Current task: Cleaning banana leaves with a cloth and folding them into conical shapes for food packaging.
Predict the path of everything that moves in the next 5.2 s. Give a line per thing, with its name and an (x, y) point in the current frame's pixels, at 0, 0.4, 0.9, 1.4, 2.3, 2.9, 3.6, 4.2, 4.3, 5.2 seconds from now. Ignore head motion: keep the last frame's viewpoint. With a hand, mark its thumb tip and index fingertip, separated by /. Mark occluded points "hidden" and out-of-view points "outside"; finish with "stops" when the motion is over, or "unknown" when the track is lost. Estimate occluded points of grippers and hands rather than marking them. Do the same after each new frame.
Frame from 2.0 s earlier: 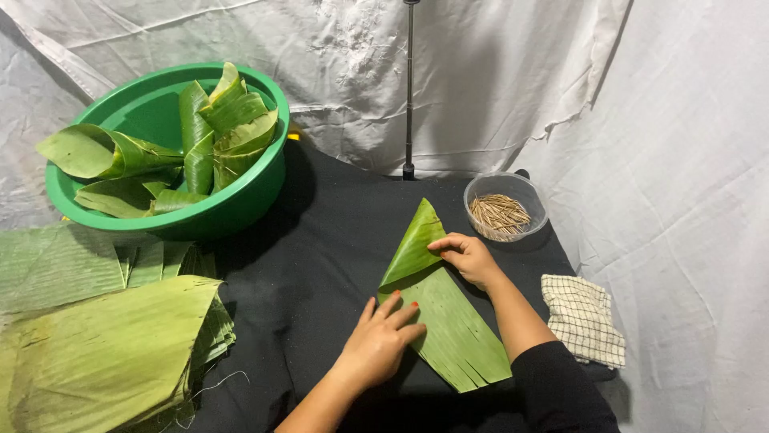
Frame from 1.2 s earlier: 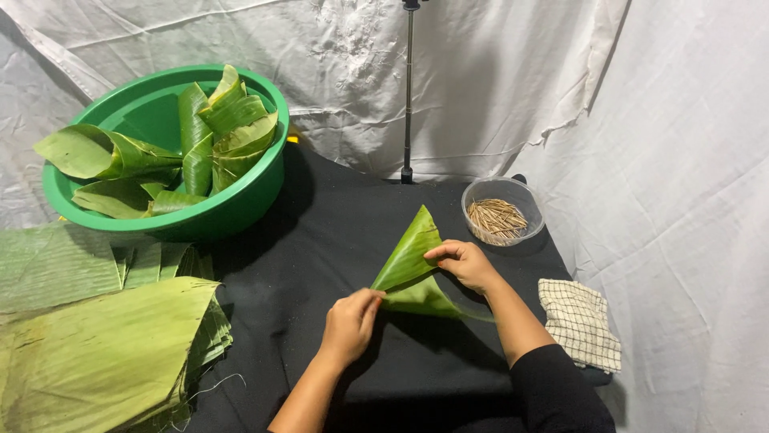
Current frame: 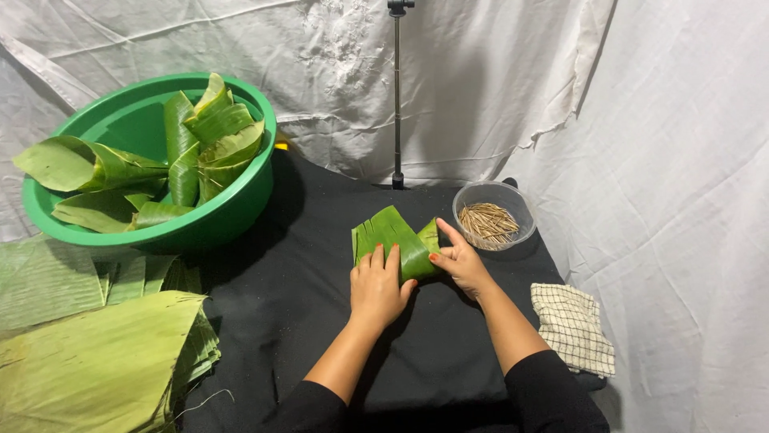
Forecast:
glossy green banana leaf: (394, 244) (399, 244) (422, 268) (422, 272) (412, 250) (422, 254) (417, 246) (405, 237) (406, 237) (426, 242)
left hand: (412, 284)/(394, 246) (413, 285)/(394, 245) (419, 310)/(412, 267) (420, 306)/(420, 286) (414, 295)/(408, 276) (429, 314)/(410, 267) (420, 285)/(394, 249) (413, 269)/(382, 246) (412, 268)/(385, 247) (424, 297)/(401, 256)
right hand: (428, 257)/(438, 219) (422, 262)/(420, 258) (434, 274)/(433, 276) (442, 257)/(439, 259) (425, 281)/(471, 213) (414, 278)/(464, 218) (414, 280)/(454, 218) (406, 304)/(438, 227) (411, 297)/(448, 221) (424, 263)/(435, 255)

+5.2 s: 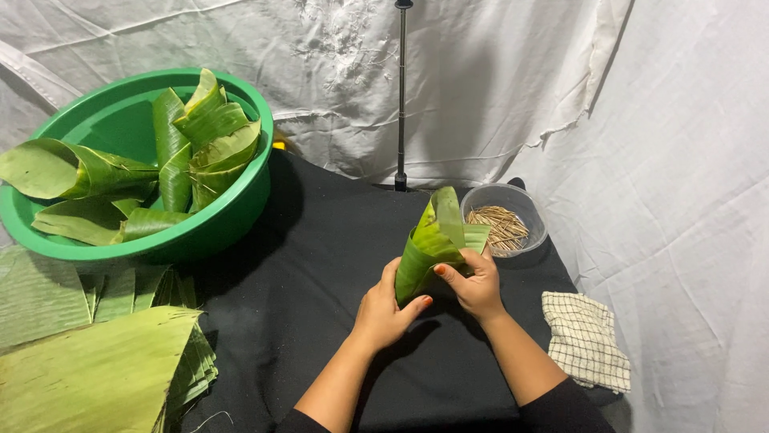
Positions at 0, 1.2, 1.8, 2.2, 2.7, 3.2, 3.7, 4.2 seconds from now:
glossy green banana leaf: (430, 247) (420, 299) (434, 323) (454, 302) (471, 264) (466, 260) (463, 246) (450, 237)
wooden toothpick: hidden hidden hidden hidden hidden hidden (478, 234) (460, 238)
left hand: (430, 304)/(404, 260) (418, 270)/(413, 268) (423, 306)/(412, 312) (440, 289)/(433, 291) (461, 257)/(456, 256) (461, 259)/(457, 255) (456, 250)/(457, 246) (457, 250)/(456, 241)
right hand: (429, 269)/(440, 259) (421, 281)/(429, 286) (427, 296)/(430, 289) (462, 257)/(463, 220) (524, 212)/(511, 208) (509, 221)/(509, 224) (481, 232)/(485, 227) (466, 241)/(466, 244)

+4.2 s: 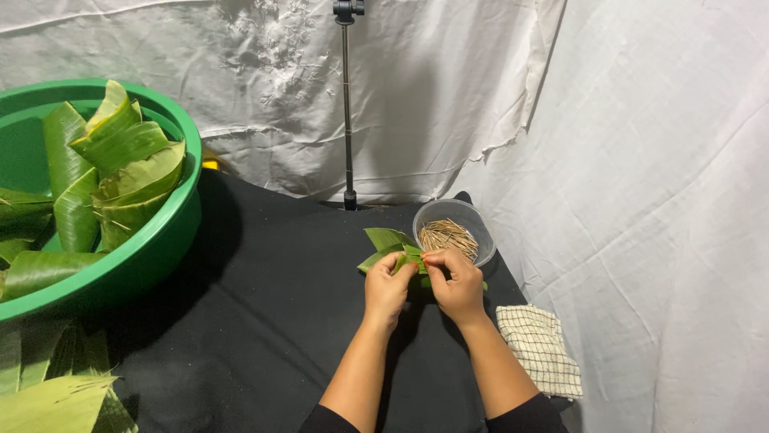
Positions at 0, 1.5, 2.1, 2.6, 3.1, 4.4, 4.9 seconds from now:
left hand: (416, 268)/(415, 259) (403, 255)/(402, 257) (407, 257)/(406, 257) (416, 259)/(416, 258) (407, 253)/(410, 256) stops
right hand: (425, 260)/(424, 263) (423, 265)/(416, 261) (423, 268)/(416, 265) (427, 269)/(422, 265) (420, 268)/(419, 262) (419, 265)/(436, 278) (416, 263)/(435, 279)

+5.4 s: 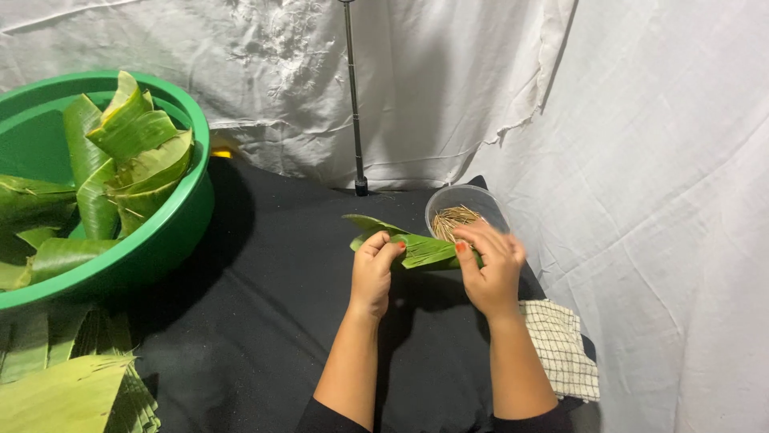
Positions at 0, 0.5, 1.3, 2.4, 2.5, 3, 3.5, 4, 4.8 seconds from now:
glossy green banana leaf: (416, 249) (413, 230) (483, 250) (357, 274) (321, 283) (70, 280) outside (44, 203) (56, 218)
left hand: (401, 244)/(396, 250) (391, 236)/(349, 226) (486, 313)/(472, 246) (308, 267)/(314, 267) (282, 270)/(289, 270) (144, 235)/(156, 237) (92, 193)/(123, 198) (112, 180)/(133, 183) (57, 176)/(89, 169)
right hand: (459, 239)/(453, 233) (446, 247)/(447, 237) (505, 234)/(517, 204) (457, 239)/(418, 208) (431, 236)/(392, 208) (312, 170)/(252, 149) (184, 94)/(142, 99) (166, 169)/(142, 136) (203, 156)/(187, 129)

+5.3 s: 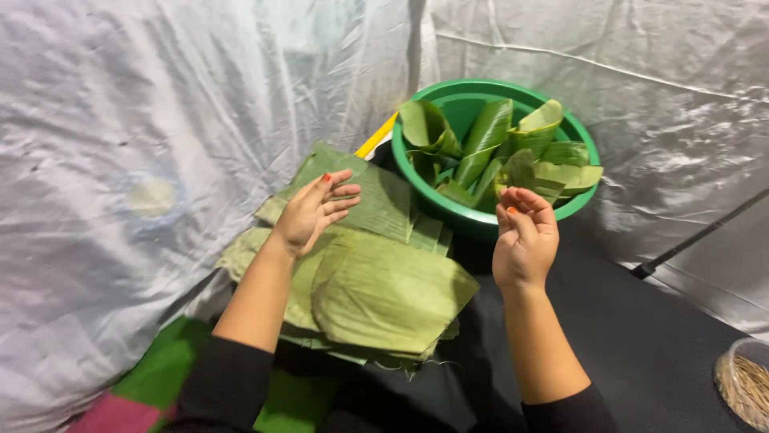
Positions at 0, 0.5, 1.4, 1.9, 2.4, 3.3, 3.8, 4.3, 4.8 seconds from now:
pale yellow-green banana leaf: (388, 292) (388, 292) (375, 294) (413, 308) (551, 377) (588, 407) (587, 403) (588, 400) (583, 406)
white checkered cloth: outside outside outside outside outside outside outside (597, 428) outside
left hand: (327, 175)/(346, 173) (320, 282)/(309, 267) (306, 288)/(306, 278) (338, 282)/(334, 263) (476, 342)/(484, 337) (516, 368)/(525, 358) (514, 375)/(528, 358) (512, 377)/(523, 374) (512, 380)/(534, 358)
right hand: (510, 212)/(521, 192) (420, 298)/(422, 280) (440, 315)/(466, 294) (485, 323)/(488, 323) (639, 397)/(642, 396) outside outside (552, 413)/(557, 382) outside/(625, 428)

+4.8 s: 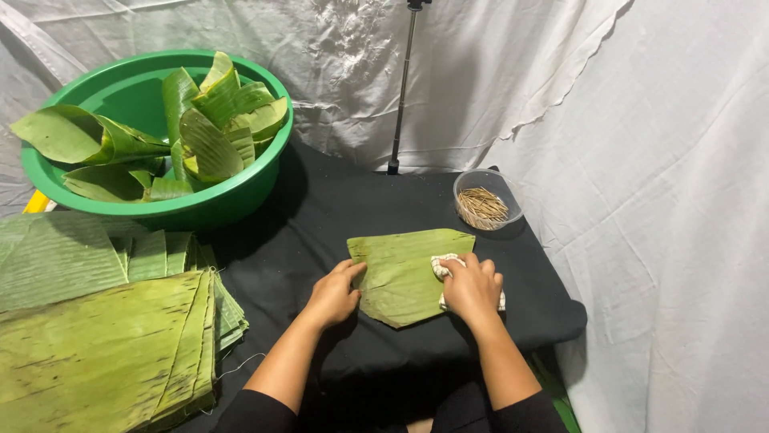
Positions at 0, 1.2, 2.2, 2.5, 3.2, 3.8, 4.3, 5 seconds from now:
white checkered cloth: (464, 283) (409, 259) (453, 275) (461, 270) (467, 286) (416, 293) (416, 293) (364, 282)
left hand: (357, 295)/(364, 266) (358, 298)/(365, 268) (358, 296)/(365, 265) (358, 298)/(364, 268) (358, 299)/(364, 268) (354, 296)/(364, 270) (364, 279)/(366, 257) (397, 294)/(390, 273)
right hand: (450, 277)/(442, 268) (393, 263)/(381, 244) (438, 275)/(433, 255) (444, 269)/(439, 254) (453, 287)/(448, 267) (453, 262)/(459, 247) (455, 259)/(456, 246) (454, 257)/(460, 238)

